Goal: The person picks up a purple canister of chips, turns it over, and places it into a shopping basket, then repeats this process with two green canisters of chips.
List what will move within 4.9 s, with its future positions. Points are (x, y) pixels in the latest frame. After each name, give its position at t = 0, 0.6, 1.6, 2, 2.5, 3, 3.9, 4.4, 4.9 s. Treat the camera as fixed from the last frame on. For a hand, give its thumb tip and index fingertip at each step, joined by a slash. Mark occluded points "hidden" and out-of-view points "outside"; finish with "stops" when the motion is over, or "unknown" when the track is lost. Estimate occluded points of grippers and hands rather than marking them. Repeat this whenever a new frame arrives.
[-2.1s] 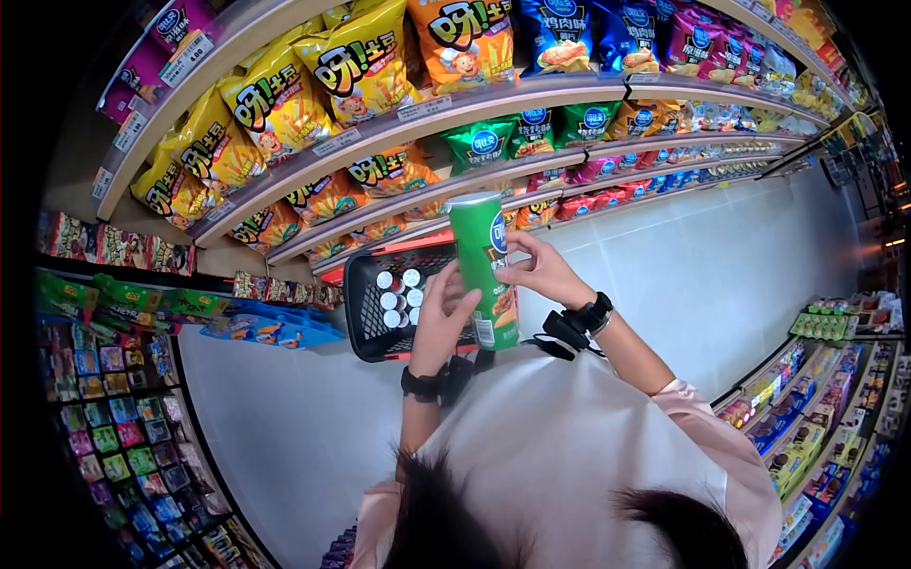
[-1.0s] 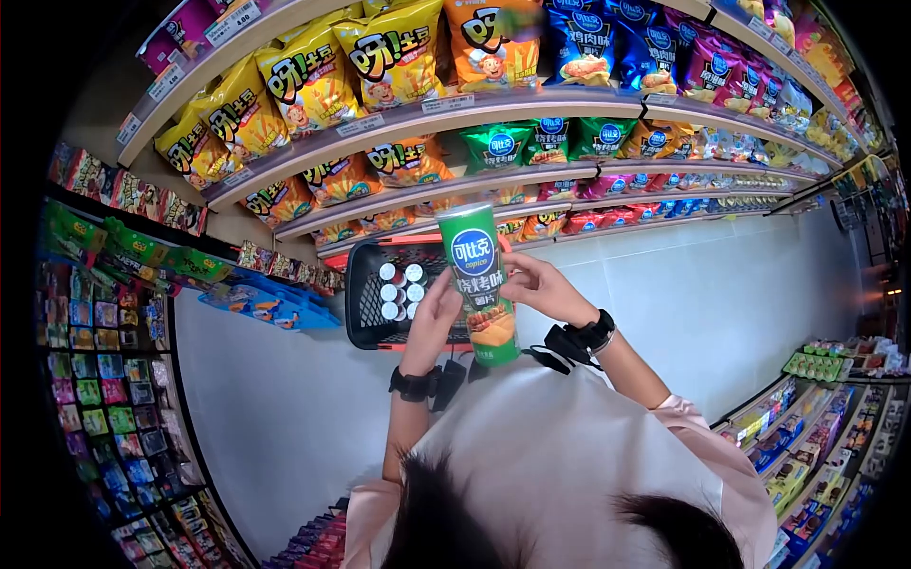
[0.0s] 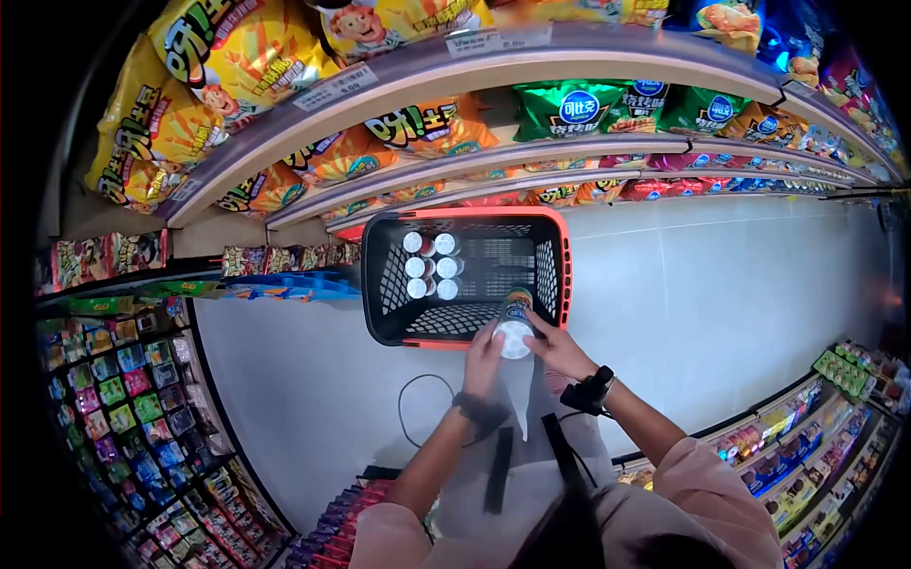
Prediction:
green chips canister: (514, 327) (480, 257) (476, 246) (476, 249) (475, 251) (475, 251) (475, 251) (475, 251) hidden
left hand: (498, 334)/(494, 319) (474, 258)/(473, 254) (477, 254)/(472, 249) (480, 256)/(472, 252) (463, 278)/(464, 275) (354, 311)/(363, 294) unknown
right hand: (526, 340)/(530, 312) (481, 256)/(484, 245) (480, 246)/(484, 238) (481, 252)/(484, 242) (484, 266)/(484, 268) (453, 296)/(451, 305) unknown

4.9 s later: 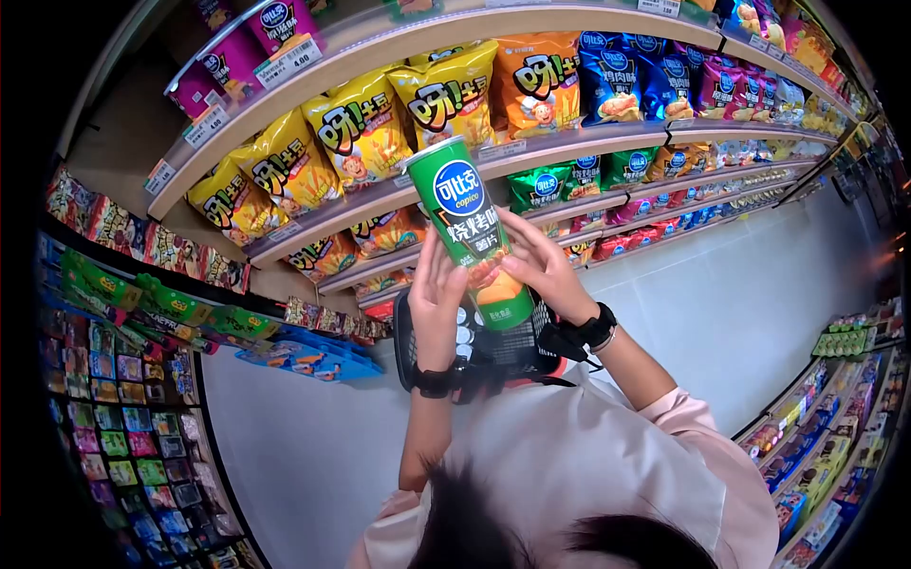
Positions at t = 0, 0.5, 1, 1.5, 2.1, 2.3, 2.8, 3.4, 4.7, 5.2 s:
green chips canister: (470, 235) (480, 274) (483, 279) (494, 281) (494, 283) (487, 284) (481, 296) (481, 304) (483, 306) (477, 314)
left hand: (464, 268)/(433, 229) (454, 310)/(433, 282) (448, 322)/(448, 292) (457, 326)/(449, 292) (468, 324)/(458, 294) (491, 327)/(467, 294) (471, 335)/(463, 306) (478, 333)/(463, 309) (470, 335)/(462, 317) (474, 343)/(459, 317)
right hand: (505, 259)/(499, 211) (505, 291)/(502, 257) (508, 300)/(500, 266) (517, 298)/(510, 270) (521, 300)/(515, 270) (510, 311)/(508, 274) (506, 322)/(501, 286) (502, 329)/(501, 290) (501, 333)/(500, 299) (504, 338)/(499, 305)

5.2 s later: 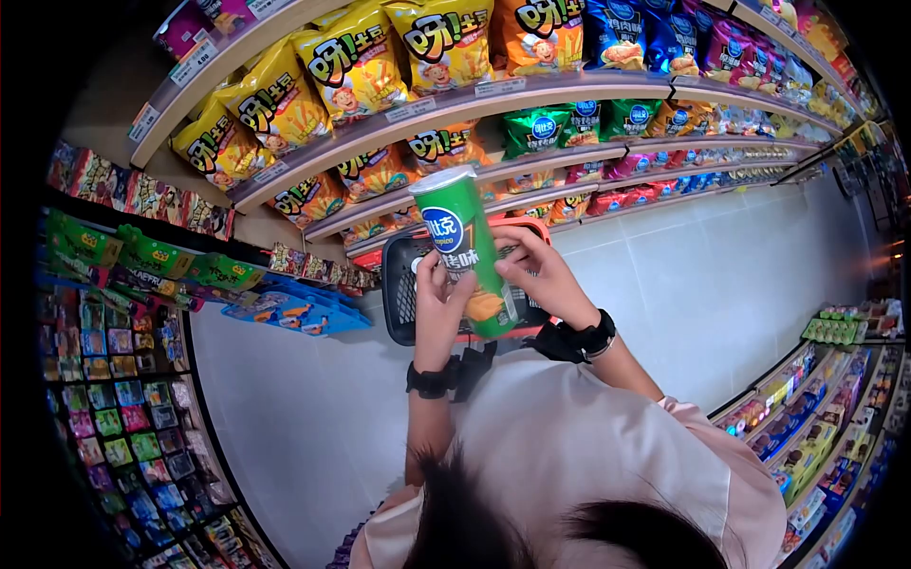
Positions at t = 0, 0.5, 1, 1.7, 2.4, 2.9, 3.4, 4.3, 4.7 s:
green chips canister: (468, 252) (474, 264) (468, 273) (477, 269) (473, 274) (472, 268) (470, 260) stops
left hand: (466, 274)/(450, 247) (466, 280)/(463, 259) (462, 288)/(456, 266) (451, 280)/(458, 260) (477, 290)/(464, 262) (449, 278)/(454, 260) (444, 271)/(455, 254) (462, 275)/(442, 250) (458, 274)/(454, 252)
right hand: (498, 270)/(494, 234) (498, 280)/(494, 240) (495, 292)/(490, 246) (500, 293)/(497, 253) (501, 297)/(499, 257) (502, 278)/(494, 251) (498, 274)/(493, 246) (501, 264)/(489, 240) (498, 269)/(487, 249)

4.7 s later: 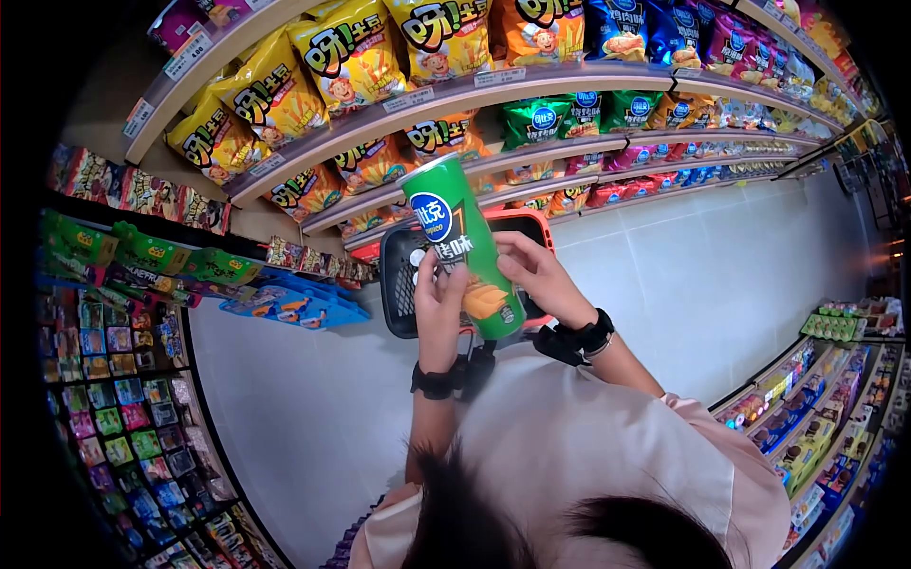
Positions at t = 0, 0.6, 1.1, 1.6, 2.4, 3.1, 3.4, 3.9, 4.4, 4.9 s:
green chips canister: (464, 249) (461, 244) (467, 246) (499, 289) (479, 280) stops
left hand: (457, 266)/(453, 244) (459, 261)/(443, 234) (477, 280)/(456, 248) (493, 305)/(481, 282) (477, 274)/(475, 276) (476, 267)/(463, 268) (475, 263)/(463, 260) (475, 267)/(468, 263) (472, 272)/(461, 265) (477, 296)/(478, 296)
right hand: (499, 260)/(487, 241) (494, 263)/(489, 237) (509, 246)/(494, 228) (503, 269)/(498, 268) (480, 281)/(484, 270) (475, 275)/(484, 269) (479, 257)/(482, 256) (479, 262)/(484, 254) (482, 265)/(490, 264) (507, 272)/(505, 280)

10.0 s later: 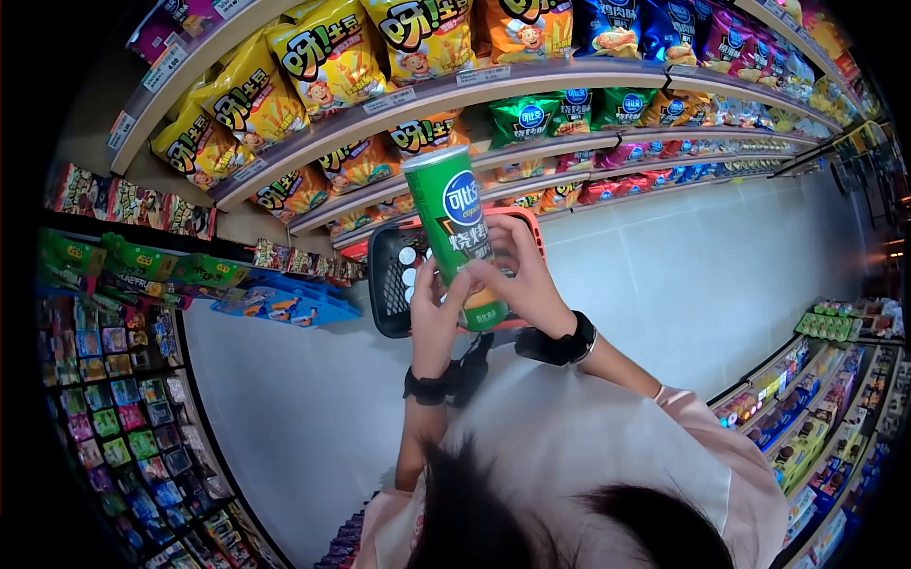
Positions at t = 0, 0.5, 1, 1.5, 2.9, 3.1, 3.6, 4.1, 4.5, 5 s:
green chips canister: (457, 239) (456, 243) (451, 249) (458, 252) (456, 265) (457, 265) (452, 270) (449, 253) (453, 266) (463, 285)
left hand: (465, 276)/(455, 253) (449, 276)/(450, 253) (441, 279)/(447, 257) (461, 281)/(436, 249) (442, 284)/(442, 266) (438, 285)/(449, 266) (462, 288)/(439, 263) (461, 288)/(448, 268) (446, 280)/(445, 263) (453, 275)/(458, 282)
right hand: (474, 267)/(487, 226) (491, 260)/(482, 231) (483, 266)/(481, 234) (492, 269)/(494, 242) (491, 271)/(483, 254) (491, 266)/(479, 244) (487, 278)/(478, 246) (495, 234)/(474, 239) (465, 263)/(461, 249) (464, 287)/(468, 274)

